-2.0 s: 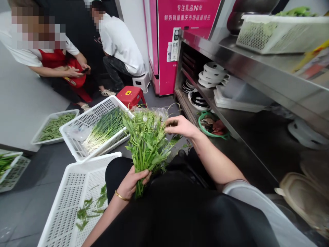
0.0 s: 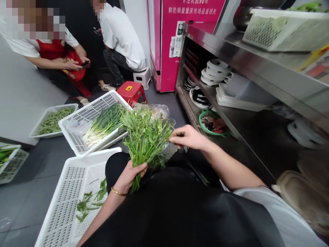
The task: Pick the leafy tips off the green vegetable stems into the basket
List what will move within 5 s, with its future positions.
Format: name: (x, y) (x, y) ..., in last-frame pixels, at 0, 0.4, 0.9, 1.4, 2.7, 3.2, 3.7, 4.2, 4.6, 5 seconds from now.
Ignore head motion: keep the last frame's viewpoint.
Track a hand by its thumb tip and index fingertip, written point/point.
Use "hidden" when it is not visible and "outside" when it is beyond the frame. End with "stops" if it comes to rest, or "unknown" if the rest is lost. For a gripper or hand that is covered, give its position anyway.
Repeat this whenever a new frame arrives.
bunch of leafy green stems: (144, 141) (145, 143) (139, 142) (143, 141) (142, 139) (141, 140) (136, 144) (141, 138) (149, 139) (153, 145)
left hand: (148, 164)/(143, 173) (149, 167)/(143, 177) (145, 161)/(144, 165) (150, 159)/(147, 161) (150, 160)/(147, 165) (148, 158)/(146, 164) (144, 157)/(143, 164) (154, 160)/(148, 155) (158, 166)/(155, 161) (152, 163)/(151, 155)
right hand: (173, 137)/(174, 140) (170, 137)/(169, 137) (181, 131)/(181, 133) (144, 141)/(151, 142) (156, 137)/(160, 137) (157, 135)/(161, 136) (221, 108)/(218, 117) (145, 144)/(150, 141) (152, 148)/(158, 148) (157, 139)/(154, 130)

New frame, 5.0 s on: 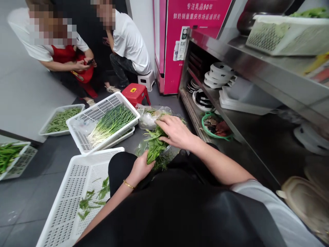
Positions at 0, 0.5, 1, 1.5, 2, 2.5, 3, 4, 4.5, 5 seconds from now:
bunch of leafy green stems: (156, 144) (155, 138) (147, 137) (136, 135) (93, 137) (120, 137) (130, 136) (73, 141) (123, 124) (122, 131)
long thin green stem: hidden (228, 101) (202, 125) (167, 131) (193, 122) (160, 139) (152, 143) (173, 136) hidden hidden
left hand: (154, 162)/(153, 154) (145, 159)/(143, 153) (148, 159)/(143, 158) (141, 159)/(133, 160) (112, 150)/(108, 152) (136, 150)/(134, 148) (148, 150)/(145, 149) (104, 152)/(101, 154) (145, 147)/(142, 145) (143, 144)/(140, 144)
right hand: (160, 138)/(157, 129) (234, 85)/(230, 89) (195, 121)/(198, 124) (161, 127)/(161, 131) (191, 116)/(188, 119) (153, 131)/(148, 136) (144, 139)/(139, 139) (171, 139)/(174, 139) (152, 156)/(150, 149) (150, 154)/(148, 151)

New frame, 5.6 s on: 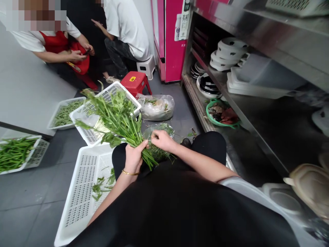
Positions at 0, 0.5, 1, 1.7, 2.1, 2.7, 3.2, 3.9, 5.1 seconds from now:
bunch of leafy green stems: (121, 123) (116, 123) (114, 129) (132, 125) (132, 123) (145, 128) (148, 126) (152, 128) (151, 127)
left hand: (147, 140)/(144, 140) (140, 140)/(136, 138) (129, 145)/(129, 143) (145, 146)/(147, 142) (145, 148)/(146, 143) (145, 145)/(147, 148) (150, 148)/(149, 150) (151, 150)/(149, 153) (153, 148)/(151, 148)
right hand: (154, 138)/(154, 140) (152, 144)/(152, 140) (108, 145)/(120, 146) (158, 120)/(157, 125) (166, 108)/(168, 111) (164, 117)/(161, 111) (163, 111)/(159, 109) (174, 97)/(174, 100) (172, 119)/(170, 117)

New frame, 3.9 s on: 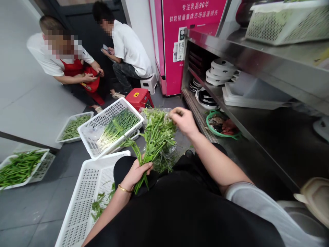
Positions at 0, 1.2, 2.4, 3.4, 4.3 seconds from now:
bunch of leafy green stems: (154, 141) (153, 140) (153, 146) (144, 147) (146, 146)
left hand: (153, 163)/(151, 166) (155, 161)/(153, 161) (148, 163)/(146, 166) (145, 167)/(142, 171) (150, 164)/(147, 167)
right hand: (173, 113)/(173, 116) (172, 133)/(170, 131) (204, 109)/(204, 109) (159, 141)/(156, 137) (161, 148)/(163, 147)

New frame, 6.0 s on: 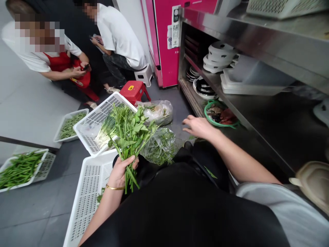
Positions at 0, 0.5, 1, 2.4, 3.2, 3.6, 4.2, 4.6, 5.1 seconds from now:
bunch of leafy green stems: (129, 139) (125, 137) (124, 138) (123, 142) (140, 142) (140, 144) (149, 142) stops
left hand: (137, 156)/(135, 159) (131, 162)/(131, 162) (132, 161)/(132, 162) (128, 167)/(129, 168) (144, 162)/(141, 160) (138, 158)/(140, 161) (145, 160)/(142, 163) stops
right hand: (183, 126)/(185, 123) (171, 112)/(169, 111) (166, 132)/(166, 134) (169, 111)/(172, 118) (142, 122)/(145, 121) (163, 129)/(168, 132) (198, 105)/(191, 108) (162, 127)/(158, 114) (184, 107)/(183, 110)

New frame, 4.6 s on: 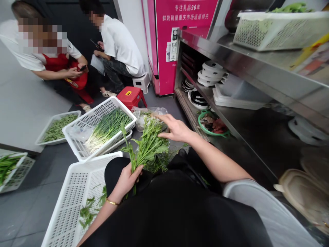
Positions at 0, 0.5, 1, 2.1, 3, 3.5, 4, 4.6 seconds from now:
bunch of leafy green stems: (148, 147) (147, 148) (147, 150) (139, 149) (139, 148) (145, 151) (146, 152) (145, 154)
left hand: (143, 167)/(140, 171) (142, 167)/(139, 171) (144, 167)/(141, 171) (142, 164)/(138, 165) (137, 163)/(138, 165) (140, 168)/(141, 169) (140, 169)/(140, 172) (141, 166)/(141, 170)
right hand: (161, 133)/(158, 121) (182, 115)/(181, 118) (155, 134)/(155, 130) (147, 141)/(148, 142) (147, 132)/(150, 134) (185, 138)/(185, 138) (158, 121)/(158, 123) (159, 141)/(159, 140)

